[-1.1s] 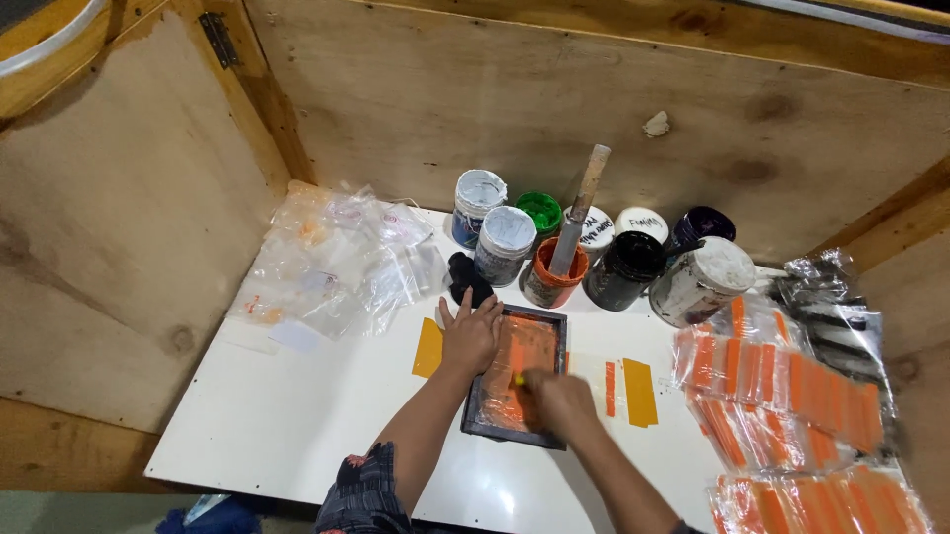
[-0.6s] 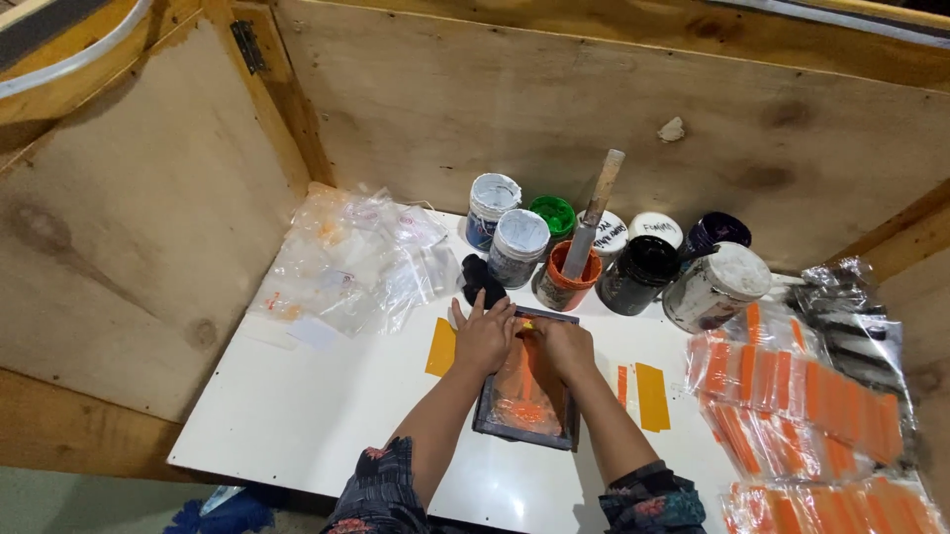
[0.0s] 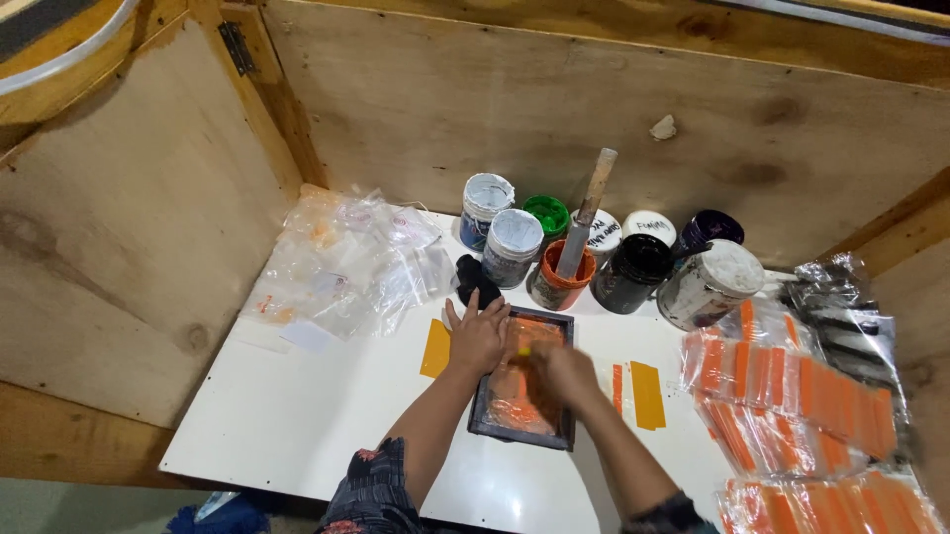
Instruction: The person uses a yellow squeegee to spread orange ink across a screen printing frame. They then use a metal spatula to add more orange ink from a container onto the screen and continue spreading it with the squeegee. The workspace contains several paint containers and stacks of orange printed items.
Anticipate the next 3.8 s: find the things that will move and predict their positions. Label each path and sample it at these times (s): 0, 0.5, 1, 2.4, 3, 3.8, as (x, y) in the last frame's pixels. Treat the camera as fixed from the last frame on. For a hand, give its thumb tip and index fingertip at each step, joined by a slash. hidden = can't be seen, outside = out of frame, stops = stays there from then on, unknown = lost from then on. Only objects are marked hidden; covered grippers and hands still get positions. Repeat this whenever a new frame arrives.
yellow squeegee: (525, 350) (516, 364) (532, 328) (520, 358) (540, 333) (527, 329)
right hand: (528, 364)/(526, 364) (523, 382)/(516, 371) (540, 332)/(541, 337) (522, 373)/(526, 371) (541, 337)/(540, 340) (523, 338)/(532, 341)

